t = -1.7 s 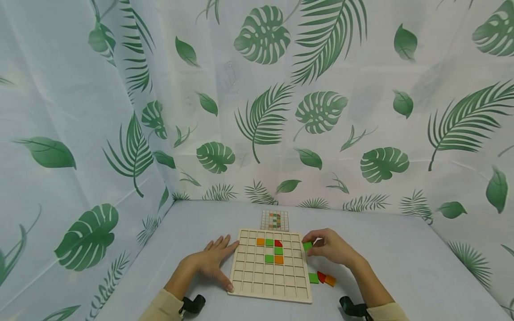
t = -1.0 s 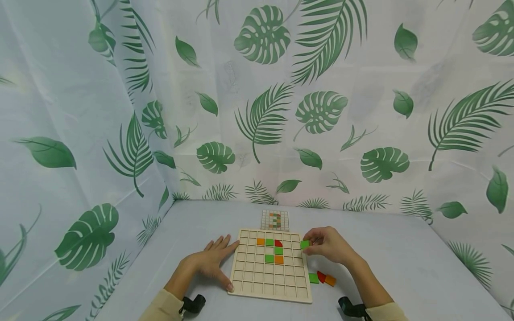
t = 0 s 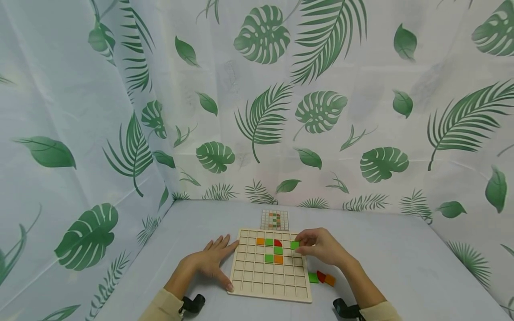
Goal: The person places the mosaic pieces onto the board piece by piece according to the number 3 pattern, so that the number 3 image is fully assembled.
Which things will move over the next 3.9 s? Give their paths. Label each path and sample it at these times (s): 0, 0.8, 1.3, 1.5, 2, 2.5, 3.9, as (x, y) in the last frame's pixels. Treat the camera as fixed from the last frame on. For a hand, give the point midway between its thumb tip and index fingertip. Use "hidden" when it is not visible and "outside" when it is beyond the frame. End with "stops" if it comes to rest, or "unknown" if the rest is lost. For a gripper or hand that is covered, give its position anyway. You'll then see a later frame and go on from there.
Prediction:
green square tile: (295, 244) (282, 249) (278, 257) (278, 262) (278, 266) stops
right hand: (303, 247) (289, 250) (286, 258) (287, 263) (288, 268) stops

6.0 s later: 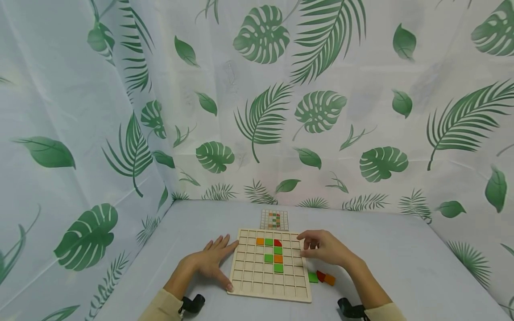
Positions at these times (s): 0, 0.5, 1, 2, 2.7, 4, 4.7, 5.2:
red quarter-circle tile: (320, 276) (320, 276) (320, 276) (320, 276) (320, 273) (312, 246) (307, 246) (299, 250)
right hand: (307, 246) (313, 247) (316, 254) (325, 271) (327, 273) (317, 249) (313, 247) (305, 249)

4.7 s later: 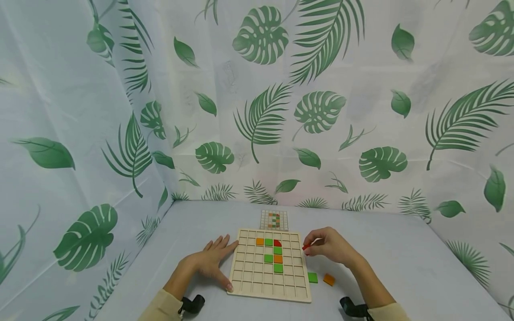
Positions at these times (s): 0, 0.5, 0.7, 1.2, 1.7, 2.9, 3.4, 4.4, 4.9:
red quarter-circle tile: (307, 246) (299, 250) (296, 252) (288, 258) (283, 265) (279, 277) stops
right hand: (312, 247) (305, 249) (302, 249) (296, 255) (292, 262) (288, 275) stops

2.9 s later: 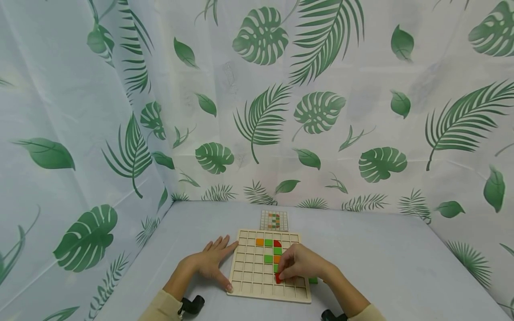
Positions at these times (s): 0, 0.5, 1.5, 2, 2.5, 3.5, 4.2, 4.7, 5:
right hand: (288, 276) (287, 277) (286, 278) (286, 278) (286, 278) (295, 243) (305, 244) (309, 249) (312, 256)

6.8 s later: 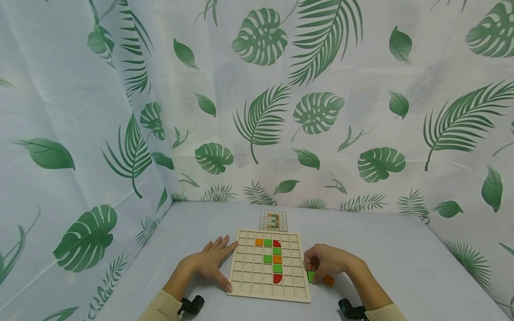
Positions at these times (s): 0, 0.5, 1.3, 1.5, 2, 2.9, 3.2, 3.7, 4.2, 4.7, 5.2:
green square tile: (312, 276) (311, 276) (306, 255) (305, 254) (298, 249) (282, 251) (277, 255) (272, 264) (271, 268) (271, 275) (270, 275)
right hand: (319, 275) (318, 274) (312, 254) (311, 254) (306, 250) (289, 252) (284, 257) (278, 266) (278, 269) (278, 276) (277, 278)

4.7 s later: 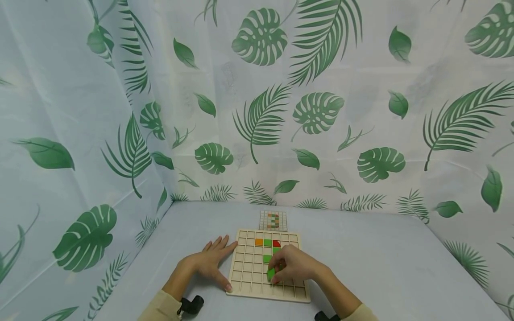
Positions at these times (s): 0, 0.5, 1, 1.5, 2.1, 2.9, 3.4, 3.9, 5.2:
right hand: (278, 276) (277, 278) (276, 279) (274, 279) (273, 279) (274, 278) (273, 277) (283, 258) (309, 248)

